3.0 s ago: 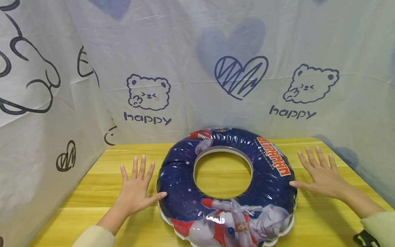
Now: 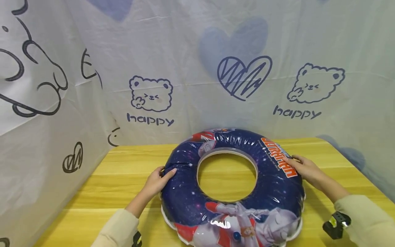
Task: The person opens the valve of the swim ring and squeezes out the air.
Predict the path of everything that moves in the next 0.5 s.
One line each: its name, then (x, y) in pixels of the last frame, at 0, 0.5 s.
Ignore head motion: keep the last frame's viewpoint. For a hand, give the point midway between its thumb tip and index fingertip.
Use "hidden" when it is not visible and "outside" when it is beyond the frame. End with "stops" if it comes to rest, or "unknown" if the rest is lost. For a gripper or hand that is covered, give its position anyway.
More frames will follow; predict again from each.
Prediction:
inflatable swim ring: (232, 188) (232, 176)
left hand: (169, 166) (167, 158)
right hand: (283, 155) (288, 143)

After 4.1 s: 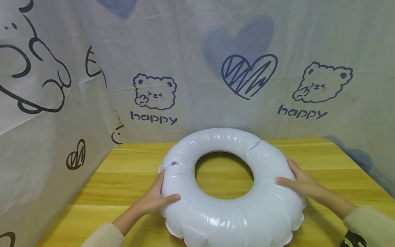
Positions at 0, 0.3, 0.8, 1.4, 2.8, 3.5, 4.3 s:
left hand: (171, 178) (172, 179) (170, 168) (172, 166) (172, 164) (171, 168) (168, 162)
right hand: (276, 165) (277, 166) (271, 162) (255, 174) (246, 193) (249, 194) (250, 197)

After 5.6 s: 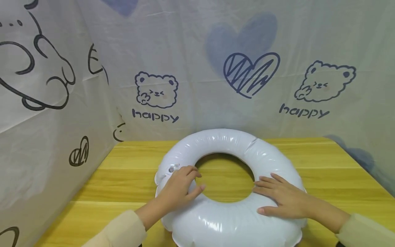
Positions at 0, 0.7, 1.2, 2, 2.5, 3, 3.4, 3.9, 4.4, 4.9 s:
left hand: (201, 179) (210, 194) (212, 201) (214, 194) stops

